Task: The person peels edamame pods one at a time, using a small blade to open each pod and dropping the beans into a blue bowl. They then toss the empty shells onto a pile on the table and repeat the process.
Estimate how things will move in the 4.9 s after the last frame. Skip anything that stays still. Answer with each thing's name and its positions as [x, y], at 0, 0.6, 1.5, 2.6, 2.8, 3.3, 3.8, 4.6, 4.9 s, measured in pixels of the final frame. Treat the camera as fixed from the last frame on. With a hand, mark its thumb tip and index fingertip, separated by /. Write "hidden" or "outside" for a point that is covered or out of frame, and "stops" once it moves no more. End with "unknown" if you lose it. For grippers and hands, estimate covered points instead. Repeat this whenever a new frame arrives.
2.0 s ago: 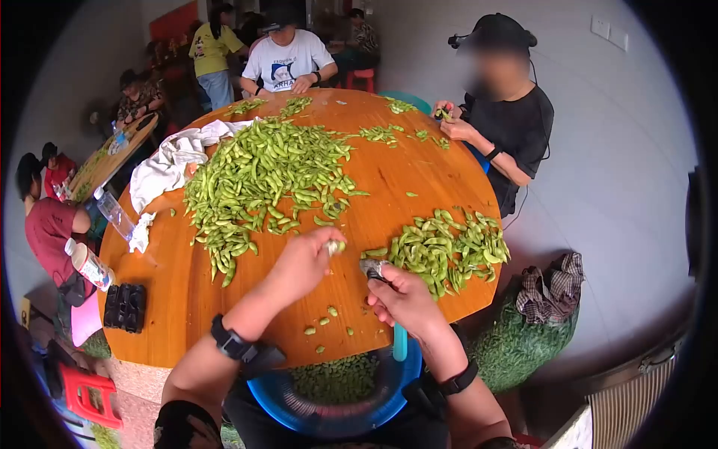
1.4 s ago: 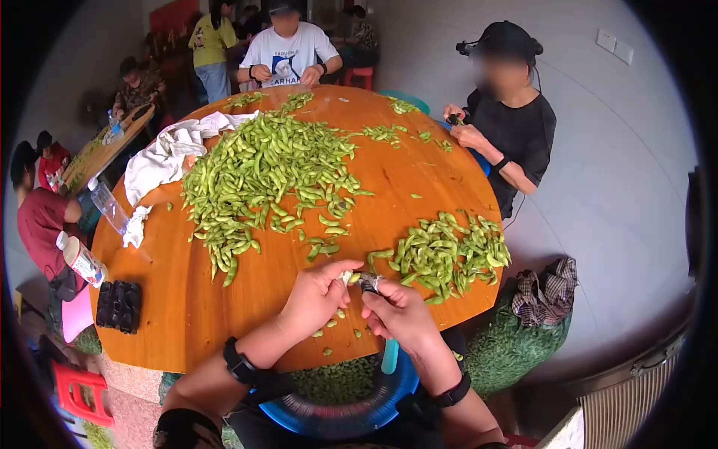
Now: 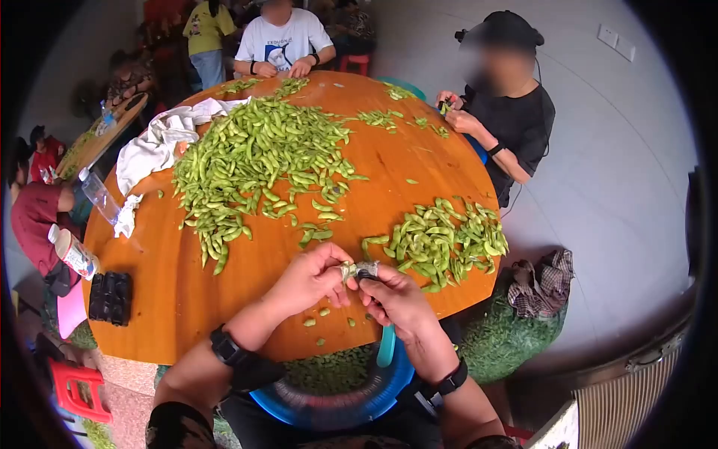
small peeling blade with teal handle: [381, 314] [429, 291] [398, 296] [387, 299] [386, 299] [434, 284] [425, 295] [389, 295] [383, 301]
green edamame pod: [350, 271] [408, 255] hidden hidden hidden hidden hidden hidden hidden
green edamame pod: hidden hidden [361, 252] [352, 256] [351, 254] [404, 280] hidden hidden hidden
green edamame pod: hidden hidden hidden hidden hidden hidden [383, 249] [346, 258] [346, 263]
left hand: [343, 278]/[349, 267] [321, 259]/[322, 251] [350, 268]/[365, 246] [349, 262]/[360, 253] [345, 260]/[356, 252] [314, 287]/[325, 274] [372, 245]/[374, 230] [331, 272]/[348, 247] [334, 277]/[354, 246]
right hand: [363, 285]/[353, 284] [415, 272]/[414, 274] [377, 269]/[372, 274] [367, 274]/[357, 269] [364, 274]/[356, 266] [418, 254]/[417, 257] [409, 271]/[406, 273] [366, 271]/[363, 277] [359, 283]/[351, 282]

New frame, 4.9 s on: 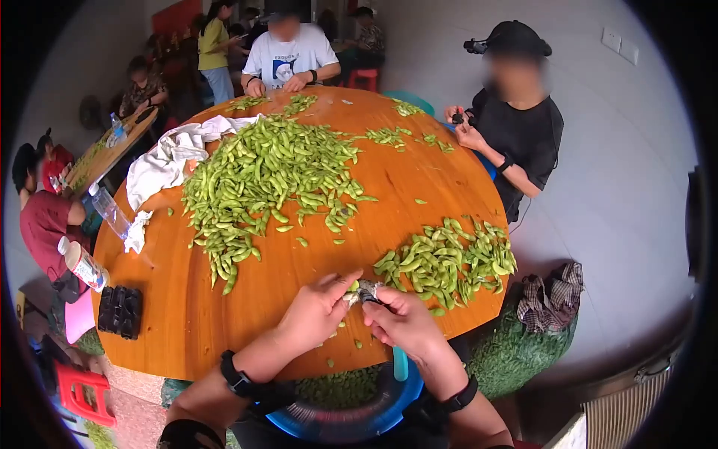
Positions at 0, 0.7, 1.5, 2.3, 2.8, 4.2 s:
small peeling blade with teal handle: [389, 324] [375, 329] [370, 309] [367, 312] [381, 305] [367, 292]
green edamame pod: [353, 287] [341, 281] [342, 273] [344, 282] [349, 274] hidden
left hand: [341, 301]/[360, 271] [331, 280]/[347, 273] [334, 279]/[345, 272] [338, 291]/[346, 287] [346, 295]/[353, 285] [322, 262]/[329, 258]
right hand: [366, 307]/[358, 306] [358, 295]/[351, 289] [351, 285]/[344, 276] [355, 285]/[347, 282] [369, 269]/[363, 264] [348, 286]/[343, 280]

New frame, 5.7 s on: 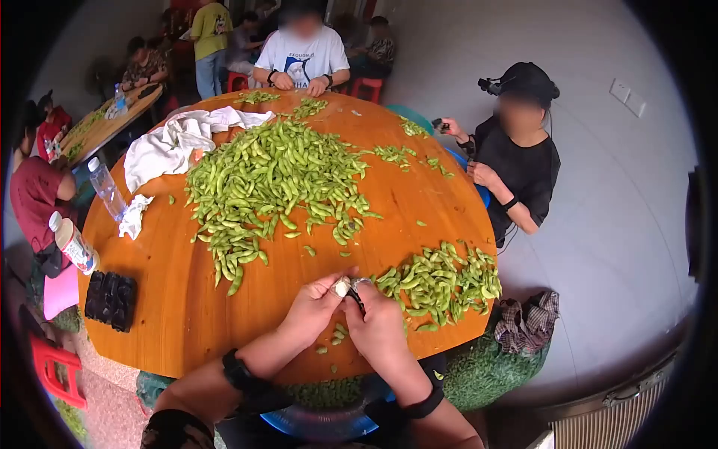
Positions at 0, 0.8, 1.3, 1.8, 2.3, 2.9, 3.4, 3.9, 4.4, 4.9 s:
small peeling blade with teal handle: [361, 309] [385, 324] [386, 328] [387, 331] [382, 328] [379, 317] [374, 318] [375, 319] [403, 319] [409, 316]
green edamame pod: [351, 285] [351, 288] [356, 292] [356, 291] [355, 291] [354, 303] [344, 296] [345, 295] [363, 278] [366, 276]
left hand: [345, 284]/[355, 271] [348, 291]/[356, 273] [348, 293]/[360, 281] [350, 292]/[363, 279] [347, 293]/[359, 282] [346, 298]/[349, 288] [336, 298]/[344, 287] [338, 297]/[347, 287] [350, 295]/[356, 285] [353, 297]/[362, 285]
right hand: [350, 299]/[353, 294] [367, 302]/[358, 298] [368, 307]/[360, 306] [372, 305]/[362, 306] [369, 303]/[360, 299] [362, 307]/[357, 301] [359, 309]/[352, 302] [360, 311]/[354, 299] [386, 286]/[381, 279] [397, 283]/[392, 276]

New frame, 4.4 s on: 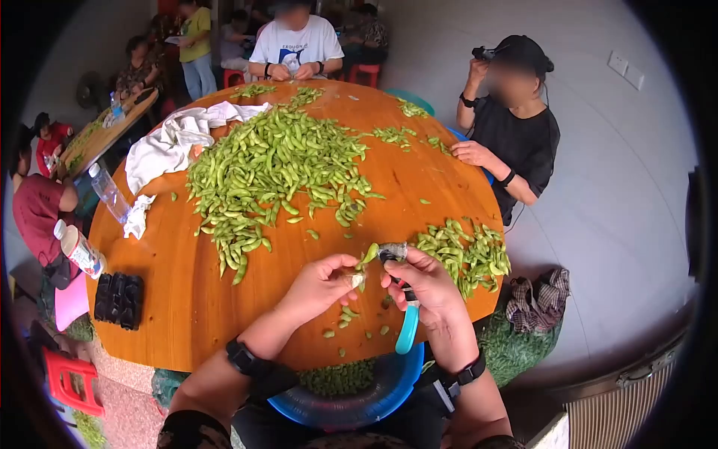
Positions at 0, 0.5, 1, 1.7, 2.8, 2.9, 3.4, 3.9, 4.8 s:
small peeling blade with teal handle: [408, 296] [415, 293] [407, 300] [390, 314] [393, 311] [391, 314] [391, 315] [391, 316] [401, 314]
green edamame pod: [366, 257] [368, 255] [360, 257] [363, 275] [361, 269] [360, 270] [363, 272] [362, 272] [366, 277]
left hand: [354, 275]/[361, 266] [356, 277]/[365, 265] [347, 267]/[360, 254] [355, 284]/[363, 265] [352, 285]/[357, 262] [349, 288]/[356, 262] [350, 290]/[358, 261] [349, 290]/[357, 267] [353, 294]/[368, 272]
right hand: [389, 264]/[384, 256] [401, 260]/[396, 253] [393, 270]/[385, 264] [373, 289]/[367, 288] [373, 286]/[367, 286] [371, 289]/[366, 289] [371, 292]/[364, 290] [370, 296]/[364, 296] [375, 296]/[370, 294]

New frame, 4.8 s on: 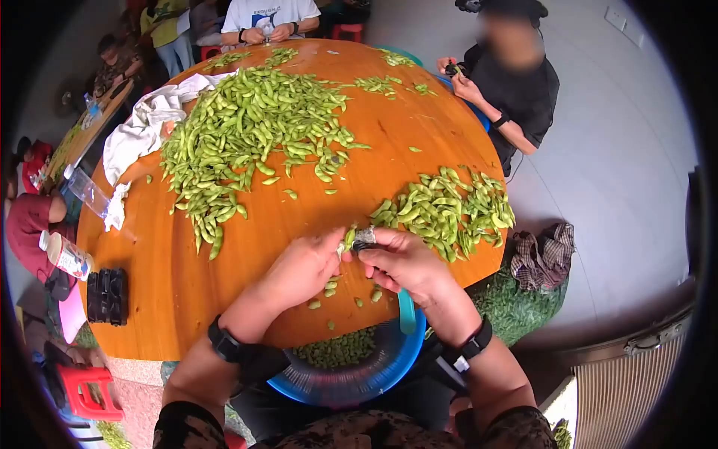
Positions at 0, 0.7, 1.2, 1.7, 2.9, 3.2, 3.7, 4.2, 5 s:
small peeling blade with teal handle: [393, 277] [384, 274] [394, 265] [394, 277] [379, 254] [387, 256] [388, 261] [390, 261] [426, 245]
green edamame pod: [349, 237] [340, 234] [352, 228] [355, 233] [347, 235] [350, 237] [355, 246] [346, 254] [390, 210]
left hand: [336, 257]/[351, 231] [330, 250]/[337, 224] [338, 250]/[346, 227] [333, 238]/[348, 226] [325, 237]/[333, 228] [336, 247]/[340, 235] [340, 250]/[341, 239] [334, 255]/[339, 242] [323, 288]/[331, 272]
right hand: [361, 258]/[355, 257] [357, 252]/[348, 251] [364, 250]/[355, 246] [364, 249]/[355, 246] [363, 249]/[363, 246] [365, 258]/[362, 250] [368, 259]/[362, 252] [370, 264]/[361, 255] [425, 250]/[421, 237]

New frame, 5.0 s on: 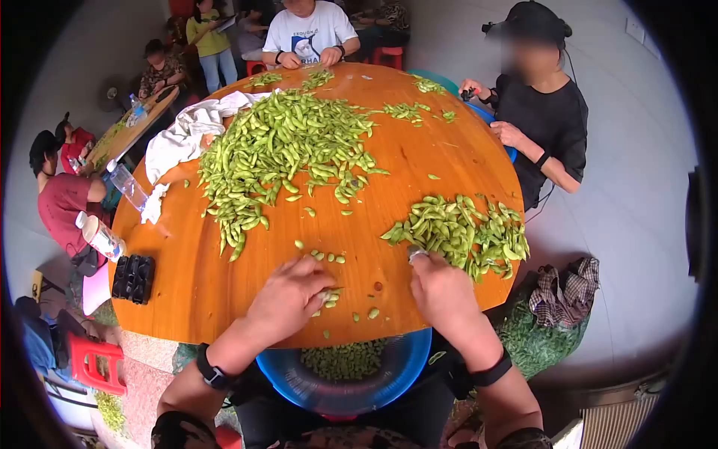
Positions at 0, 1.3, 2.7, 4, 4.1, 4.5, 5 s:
small peeling blade with teal handle: [424, 269] [376, 291] [371, 300] [381, 303] [385, 300] stops
green edamame pod: hidden [320, 264] [332, 275] [337, 289] [341, 287] stops
left hand: [322, 298]/[331, 285] [315, 267]/[323, 259] [329, 285]/[330, 267] [324, 293]/[338, 283] [325, 293]/[339, 282] [331, 295]/[337, 286] [331, 298]/[337, 283]
right hand: [422, 275]/[420, 261] [357, 286]/[354, 286] [349, 290]/[343, 285] [358, 299]/[350, 287] [362, 296]/[354, 284] [360, 299]/[352, 287] [359, 292]/[350, 281]

